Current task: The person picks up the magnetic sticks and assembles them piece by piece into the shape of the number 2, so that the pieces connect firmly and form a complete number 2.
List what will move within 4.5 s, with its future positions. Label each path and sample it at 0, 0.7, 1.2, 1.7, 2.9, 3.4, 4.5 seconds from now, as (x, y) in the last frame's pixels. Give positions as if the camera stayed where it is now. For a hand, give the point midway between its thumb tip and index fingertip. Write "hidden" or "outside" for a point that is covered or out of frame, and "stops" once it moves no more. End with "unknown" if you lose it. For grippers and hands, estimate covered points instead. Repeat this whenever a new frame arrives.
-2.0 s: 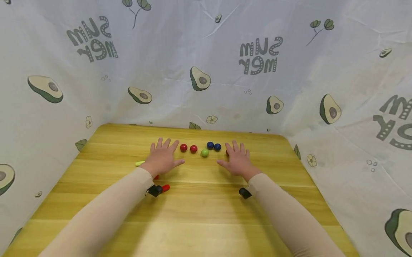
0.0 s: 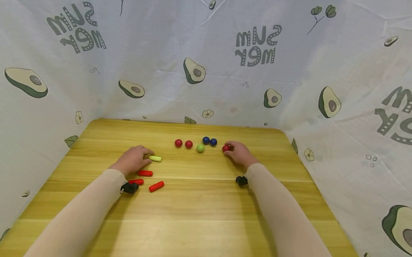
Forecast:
red magnetic ball: (226, 148) (227, 154) (226, 155) (223, 156) (222, 157) (226, 157) (226, 157)
yellow-green magnetic stick: (154, 158) (159, 156) (174, 156) (190, 155) (212, 157) (215, 157) (216, 156)
left hand: (159, 159) (163, 158) (178, 159) (194, 158) (217, 160) (211, 150) (206, 155)
right hand: (232, 149) (233, 155) (232, 157) (229, 158) (227, 160) (230, 159) (231, 159)

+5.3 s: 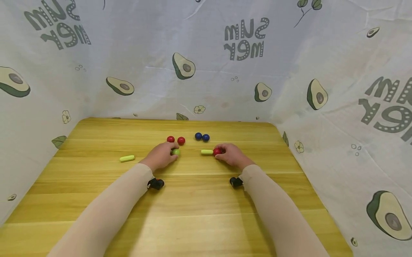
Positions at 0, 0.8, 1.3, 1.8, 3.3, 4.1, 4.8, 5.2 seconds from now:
red magnetic ball: (217, 152) (211, 152) (211, 152) (211, 151) (208, 152) stops
yellow-green magnetic stick: (207, 152) (201, 152) (201, 152) (201, 152) (199, 152) stops
green magnetic ball: (176, 152) (182, 152) (187, 152) (191, 152) (188, 151) stops
left hand: (185, 153) (192, 153) (197, 153) (200, 152) (198, 151) (191, 150) (151, 149) (136, 156)

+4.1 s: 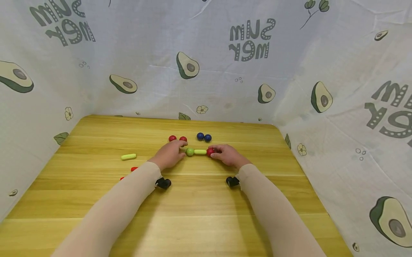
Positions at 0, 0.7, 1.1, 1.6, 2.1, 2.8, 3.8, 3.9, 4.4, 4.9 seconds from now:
yellow-green magnetic stick: (129, 156) (130, 156) (131, 156) (132, 155) (148, 152) (185, 157) (207, 158) stops
left hand: (194, 150) (153, 148) (138, 155) (138, 157) (154, 154) (191, 161) (215, 163) stops

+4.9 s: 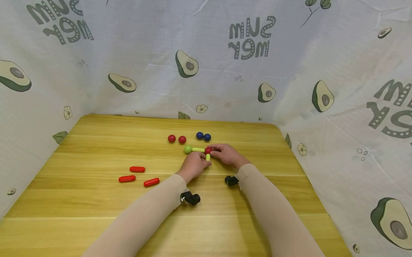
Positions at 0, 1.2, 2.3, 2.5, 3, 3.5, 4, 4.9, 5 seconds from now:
red magnetic ball: (171, 138) (171, 138) (172, 138) (172, 138) (172, 139) (171, 143) (175, 151) (194, 167) (196, 168)
left hand: (216, 162) (201, 155) (181, 138) (181, 138) (181, 139) (180, 143) (184, 153) (203, 169) (205, 170)

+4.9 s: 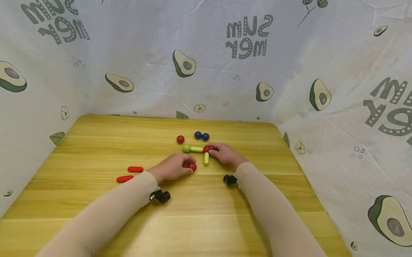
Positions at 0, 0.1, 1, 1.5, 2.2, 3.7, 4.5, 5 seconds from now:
red magnetic ball: (192, 167) (194, 168) (203, 169) (205, 168) stops
left hand: (201, 168) (203, 169) (212, 170) (214, 170) (215, 170) (208, 166) (150, 162) (142, 168)

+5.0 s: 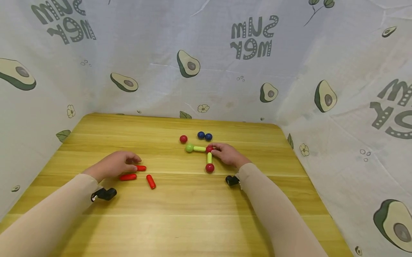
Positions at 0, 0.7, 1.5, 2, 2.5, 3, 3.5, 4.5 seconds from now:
red magnetic stick: (139, 168) (139, 167) (147, 162) (164, 162) (179, 162) (187, 164) (193, 165) (200, 166)
left hand: (146, 167) (145, 168) (154, 164) (170, 162) (186, 164) (195, 165) (200, 167) (207, 168)

